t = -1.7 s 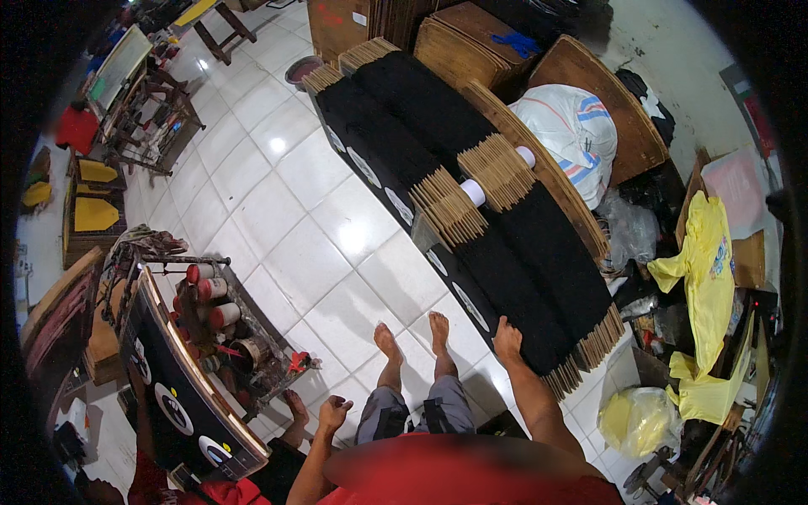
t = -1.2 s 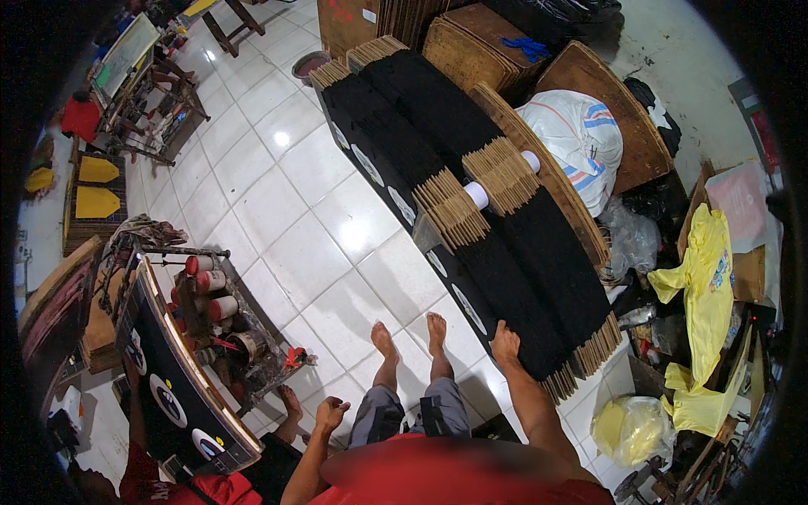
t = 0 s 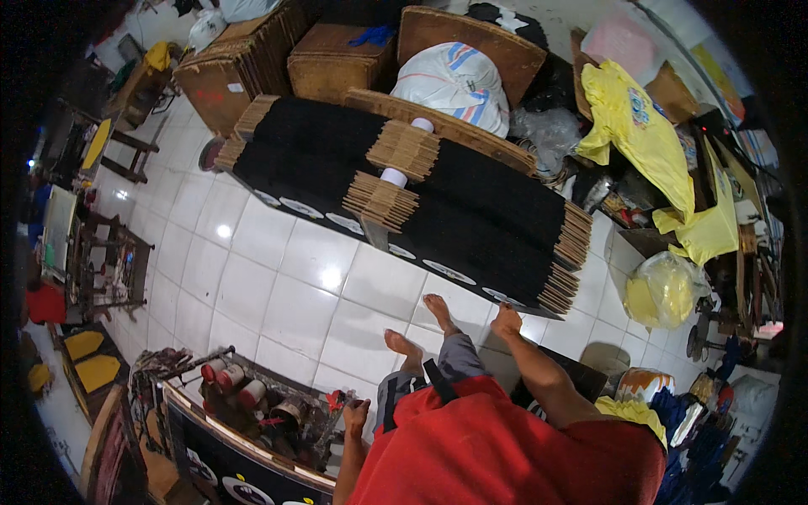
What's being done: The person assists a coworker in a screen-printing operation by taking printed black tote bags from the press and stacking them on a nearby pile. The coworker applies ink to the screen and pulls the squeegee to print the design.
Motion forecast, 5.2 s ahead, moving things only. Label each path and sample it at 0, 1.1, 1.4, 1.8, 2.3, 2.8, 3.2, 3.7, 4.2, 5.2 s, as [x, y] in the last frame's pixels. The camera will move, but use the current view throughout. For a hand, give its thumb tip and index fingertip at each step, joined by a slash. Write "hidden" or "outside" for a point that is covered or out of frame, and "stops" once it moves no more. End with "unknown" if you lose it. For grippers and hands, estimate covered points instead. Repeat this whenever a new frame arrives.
left hand: [368, 401]/[366, 406] [359, 381]/[366, 379] [371, 375]/[376, 373] [396, 367]/[399, 371] [385, 367]/[388, 366] stops
right hand: [495, 321]/[503, 307] [416, 258]/[424, 255] [390, 242]/[396, 239] [407, 250]/[408, 245] [386, 240]/[386, 239] [390, 249]/[393, 247] [385, 242]/[388, 242] [385, 245]/[385, 243] [384, 246]/[387, 245] [349, 248]/[350, 248]

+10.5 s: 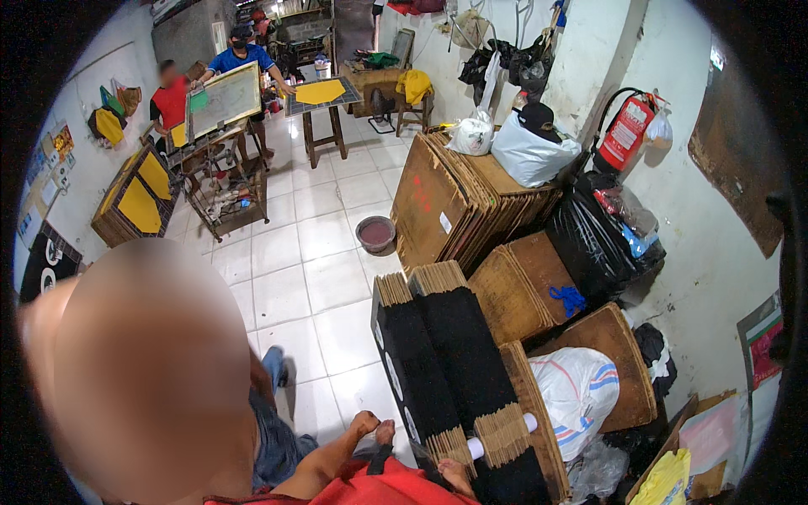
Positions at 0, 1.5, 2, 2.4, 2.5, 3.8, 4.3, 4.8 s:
board with black fabric printed with three cartoon faces: hidden [142, 473] [127, 477] [132, 485] [147, 491] [323, 336] [340, 387] [313, 436]
left hand: [379, 422]/[375, 424] outside outside outside outside [172, 192]/[172, 218] [233, 267]/[198, 256] [315, 492]/[254, 455]
right hand: [438, 466]/[440, 463] [336, 484]/[335, 481] [181, 474]/[181, 472] [194, 481]/[187, 472] [216, 490]/[208, 479] outside outside/[368, 504] outside

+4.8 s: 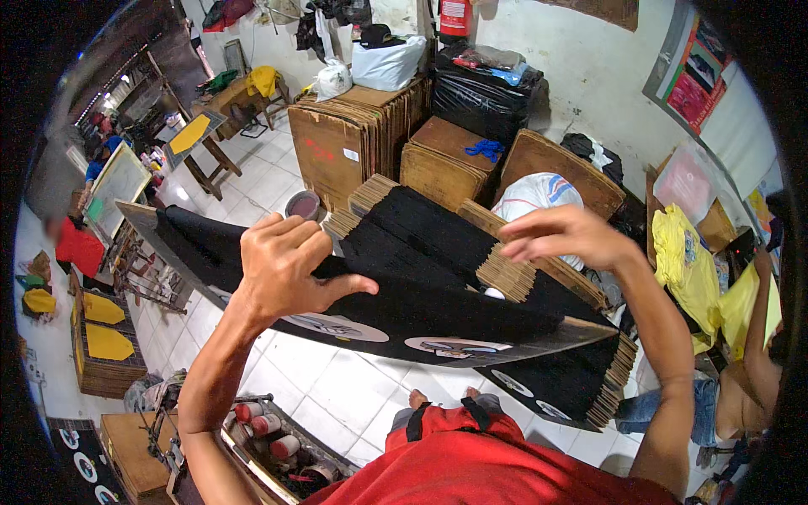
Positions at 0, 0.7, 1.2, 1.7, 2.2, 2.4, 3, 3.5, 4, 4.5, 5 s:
board with black fabric printed with three cartoon faces: [347, 309] [393, 326] [394, 331] [390, 334] [394, 338] [393, 347] [426, 367] [416, 325] [398, 302] [397, 301] [390, 294]
left hand: [369, 288]/[307, 265] [397, 312]/[340, 288] [393, 316]/[335, 293] [389, 315]/[340, 289] [401, 325]/[358, 304] [385, 339]/[364, 306] [395, 457]/[383, 453] [387, 449]/[382, 453] [421, 465]/[417, 470] [411, 459]/[409, 464] [385, 451]/[389, 455]
right hand: [538, 261]/[513, 247] [481, 340]/[477, 343] [480, 308]/[483, 313] [523, 346]/[513, 321] [441, 346]/[435, 325] [415, 352]/[410, 340] [429, 356]/[429, 352] [419, 319]/[419, 310] [405, 300]/[407, 295] [403, 298]/[406, 292] [403, 329]/[400, 318]

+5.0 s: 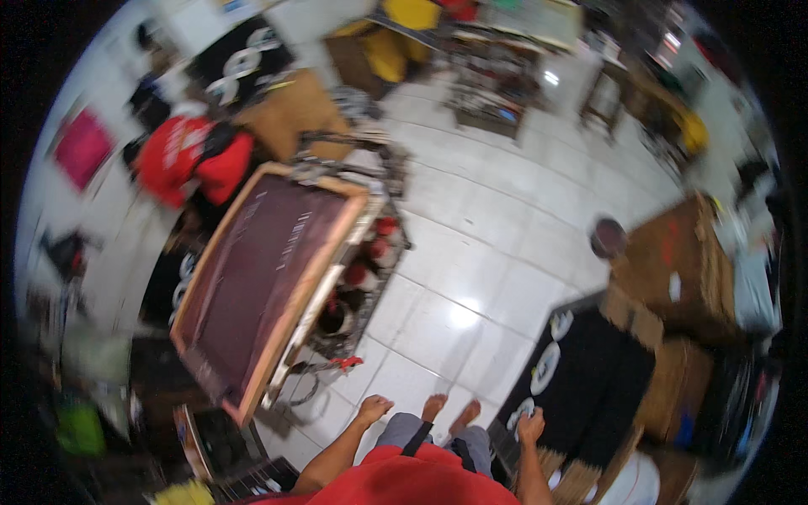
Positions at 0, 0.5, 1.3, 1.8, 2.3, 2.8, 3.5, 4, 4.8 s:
left hand: [389, 405]/[385, 407] [298, 379]/[307, 375] [282, 374]/[291, 362] [327, 376]/[331, 375] [373, 430]/[373, 427] [418, 383]/[416, 374] [396, 381]/[396, 378] [390, 387]/[390, 384] [441, 402]/[440, 392]
right hand: [526, 409]/[537, 403] [400, 236]/[406, 237] [382, 215]/[373, 220] [385, 251]/[393, 250] [496, 452]/[500, 452] [485, 480]/[490, 478] [498, 469]/[513, 468] [492, 464]/[506, 465] [411, 485]/[399, 470]

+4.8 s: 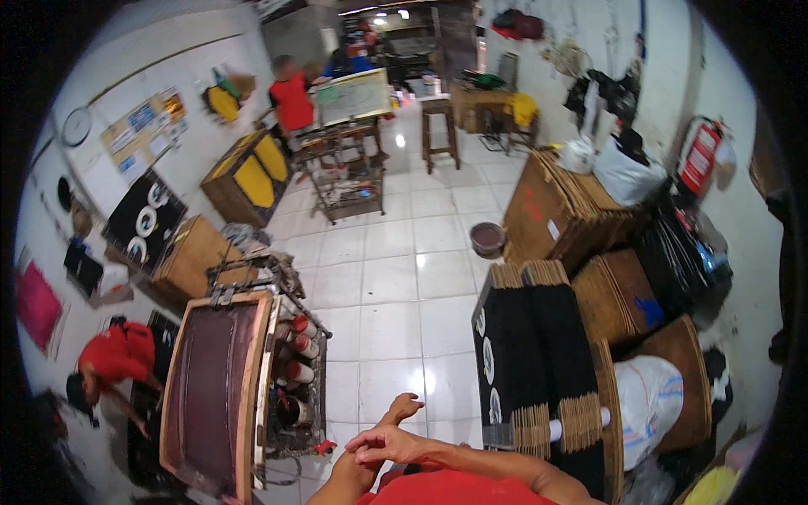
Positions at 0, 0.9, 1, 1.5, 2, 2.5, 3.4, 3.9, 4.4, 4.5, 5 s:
left hand: [402, 426]/[399, 421] [406, 462]/[399, 460] [409, 457]/[402, 455] [409, 442]/[402, 441] [394, 468]/[391, 473] [408, 491]/[404, 496] [407, 475]/[404, 477] [400, 475]/[399, 475] [400, 474]/[401, 471] [403, 474]/[402, 472] [407, 474]/[401, 476]
right hand: [366, 452]/[353, 446] [374, 463]/[357, 449] [369, 459]/[355, 447] [358, 471]/[343, 460] [460, 429]/[461, 420] [497, 446]/[498, 445] [500, 438]/[498, 439] [500, 439]/[498, 438] [497, 453]/[498, 449] [497, 452]/[498, 448] [498, 442]/[498, 440]

